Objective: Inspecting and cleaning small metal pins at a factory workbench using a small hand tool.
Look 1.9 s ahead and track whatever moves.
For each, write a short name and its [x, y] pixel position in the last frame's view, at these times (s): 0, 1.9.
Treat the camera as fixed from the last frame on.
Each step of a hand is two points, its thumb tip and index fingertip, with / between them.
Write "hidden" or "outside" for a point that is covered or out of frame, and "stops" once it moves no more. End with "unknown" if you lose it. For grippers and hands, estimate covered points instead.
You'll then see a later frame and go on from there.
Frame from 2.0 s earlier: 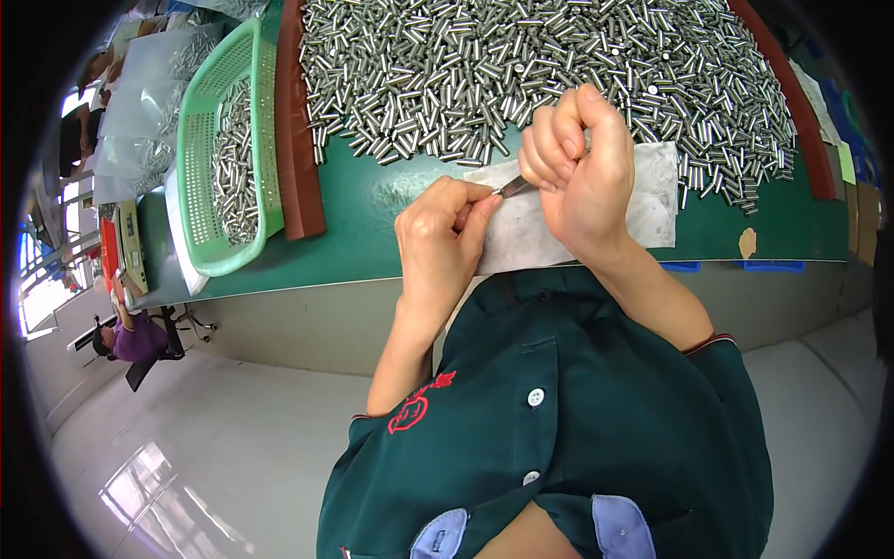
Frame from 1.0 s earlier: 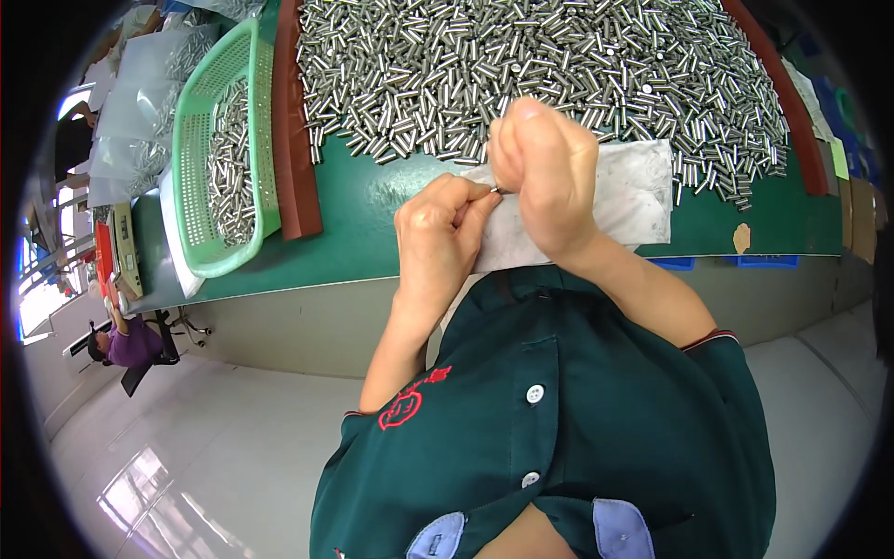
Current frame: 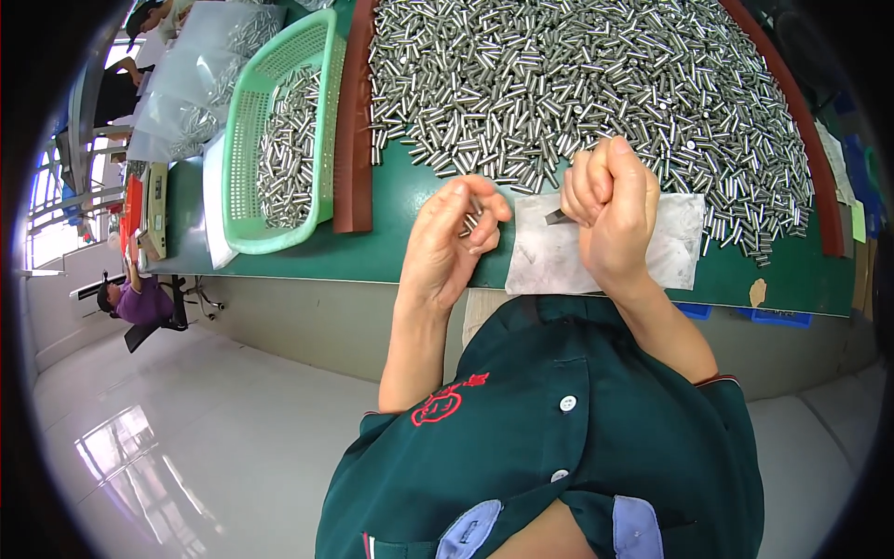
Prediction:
left hand: [457, 185]/[483, 191] [529, 228]/[521, 228]

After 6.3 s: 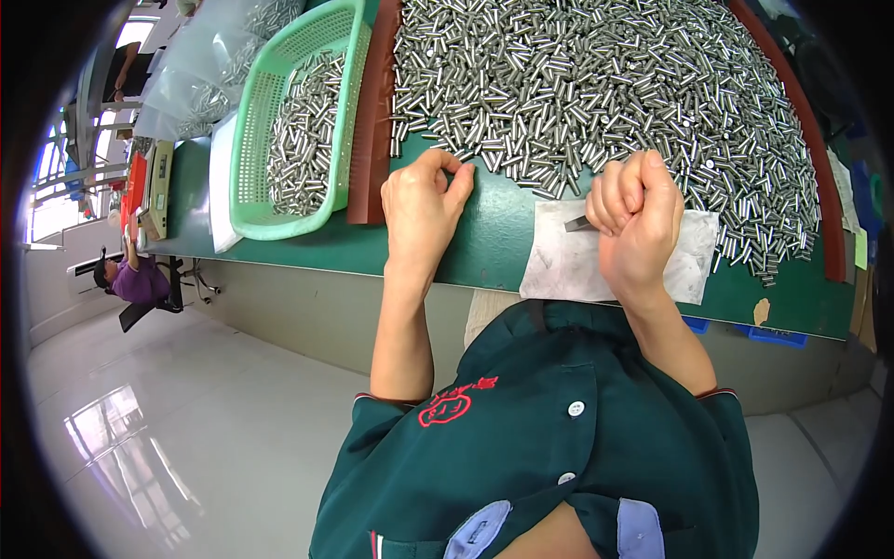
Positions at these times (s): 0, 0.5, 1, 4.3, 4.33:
left hand: [462, 170]/[449, 174] [462, 180]/[465, 164] [451, 192]/[447, 182] [438, 217]/[434, 209] [436, 218]/[431, 210]

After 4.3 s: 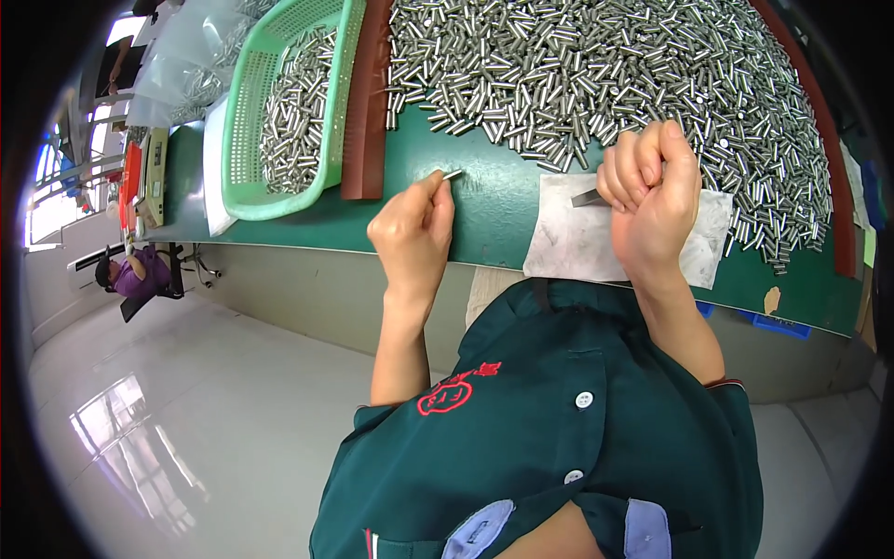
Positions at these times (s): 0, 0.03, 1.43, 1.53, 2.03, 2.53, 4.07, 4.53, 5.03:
small metal scraper with tape-wrapped handle: [590, 198] [590, 198] [451, 231] [429, 236] [307, 288] [315, 297] [622, 198] [601, 194] [600, 194]
small silver metal pin: [453, 175] [450, 177] [401, 249] [397, 255] [243, 333] [255, 330] [556, 202] [563, 203] [564, 202]
left hand: [436, 191]/[432, 183] [434, 192]/[428, 184] [410, 254]/[399, 242] [393, 264]/[380, 252] [245, 342]/[242, 333] [259, 339]/[256, 332] [554, 210]/[546, 203] stops
right hand: [666, 126]/[652, 178] [666, 127]/[652, 179] [420, 245]/[425, 234] [399, 249]/[408, 242] [299, 321]/[315, 324] [307, 329]/[321, 326] [676, 131]/[661, 178] [660, 114]/[653, 176] [663, 116]/[654, 175]

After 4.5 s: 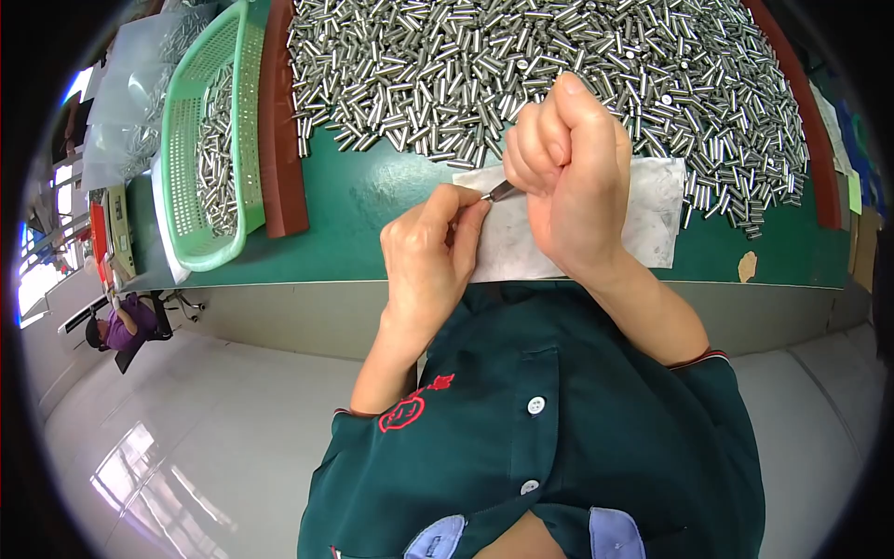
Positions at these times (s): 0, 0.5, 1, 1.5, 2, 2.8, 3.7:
small silver metal pin: [486, 197] [487, 197] [489, 195] [437, 189] hidden hidden hidden
small silver metal pin: hidden hidden hidden hidden hidden [452, 183] [484, 197]
left hand: [476, 206]/[466, 210] [476, 206]/[466, 209] [477, 204]/[466, 211] [427, 189]/[438, 193] [381, 158]/[383, 169] [439, 191]/[436, 190] [470, 206]/[464, 205]
right hand: [566, 78]/[569, 155] [571, 80]/[569, 153] [535, 106]/[539, 178] [531, 111]/[536, 179] [536, 105]/[533, 173] [546, 104]/[548, 171] [580, 94]/[572, 167]

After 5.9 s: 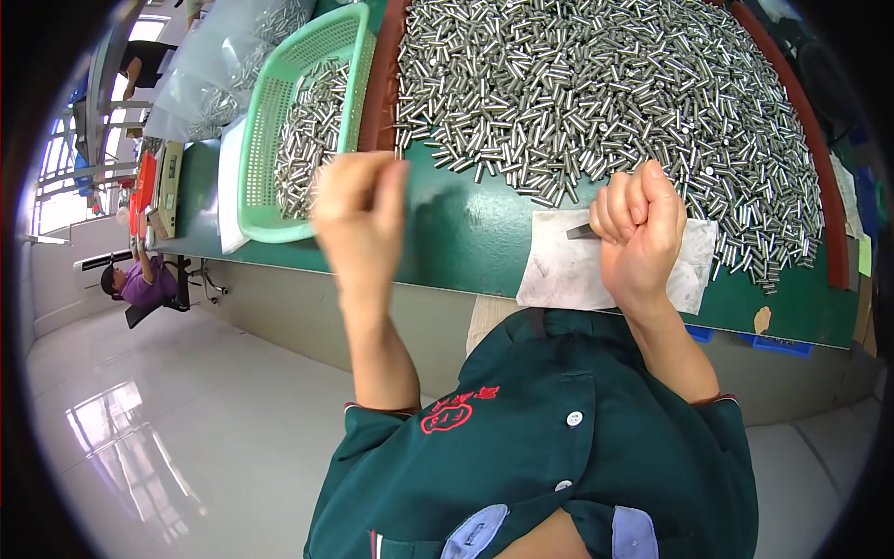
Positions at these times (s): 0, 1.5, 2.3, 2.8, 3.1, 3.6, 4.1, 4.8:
small silver metal pin: hidden [478, 190] [555, 240] [558, 239] [558, 239] [558, 240] [558, 237] [538, 223]
left hand: [397, 168]/[388, 162] [472, 196]/[482, 183] [543, 247]/[544, 239] [541, 248]/[540, 243] [543, 248]/[540, 244] [543, 247]/[539, 244] [544, 244]/[542, 241] [537, 234]/[537, 218]

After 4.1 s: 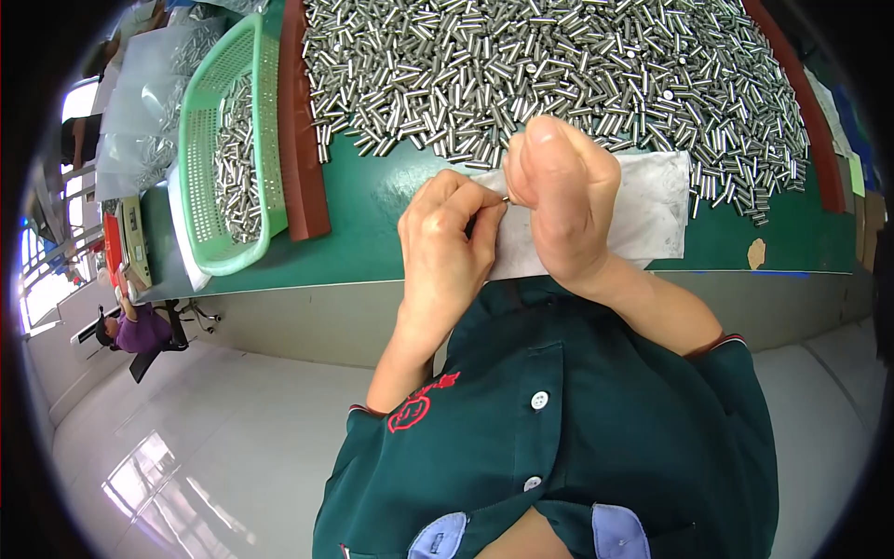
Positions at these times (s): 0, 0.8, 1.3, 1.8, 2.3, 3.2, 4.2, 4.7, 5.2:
small silver metal pin: [504, 198] [478, 188] hidden hidden hidden hidden hidden hidden hidden
pair of small silver metal pins: hidden hidden hidden hidden hidden hidden [416, 169] [394, 196] hidden
left hand: [490, 209]/[487, 206] [480, 200]/[475, 183] [374, 169]/[385, 170] [388, 168]/[385, 161] [402, 155]/[375, 177] [404, 185]/[398, 170] [397, 171]/[431, 158] [361, 170]/[390, 187] [377, 145]/[352, 161]

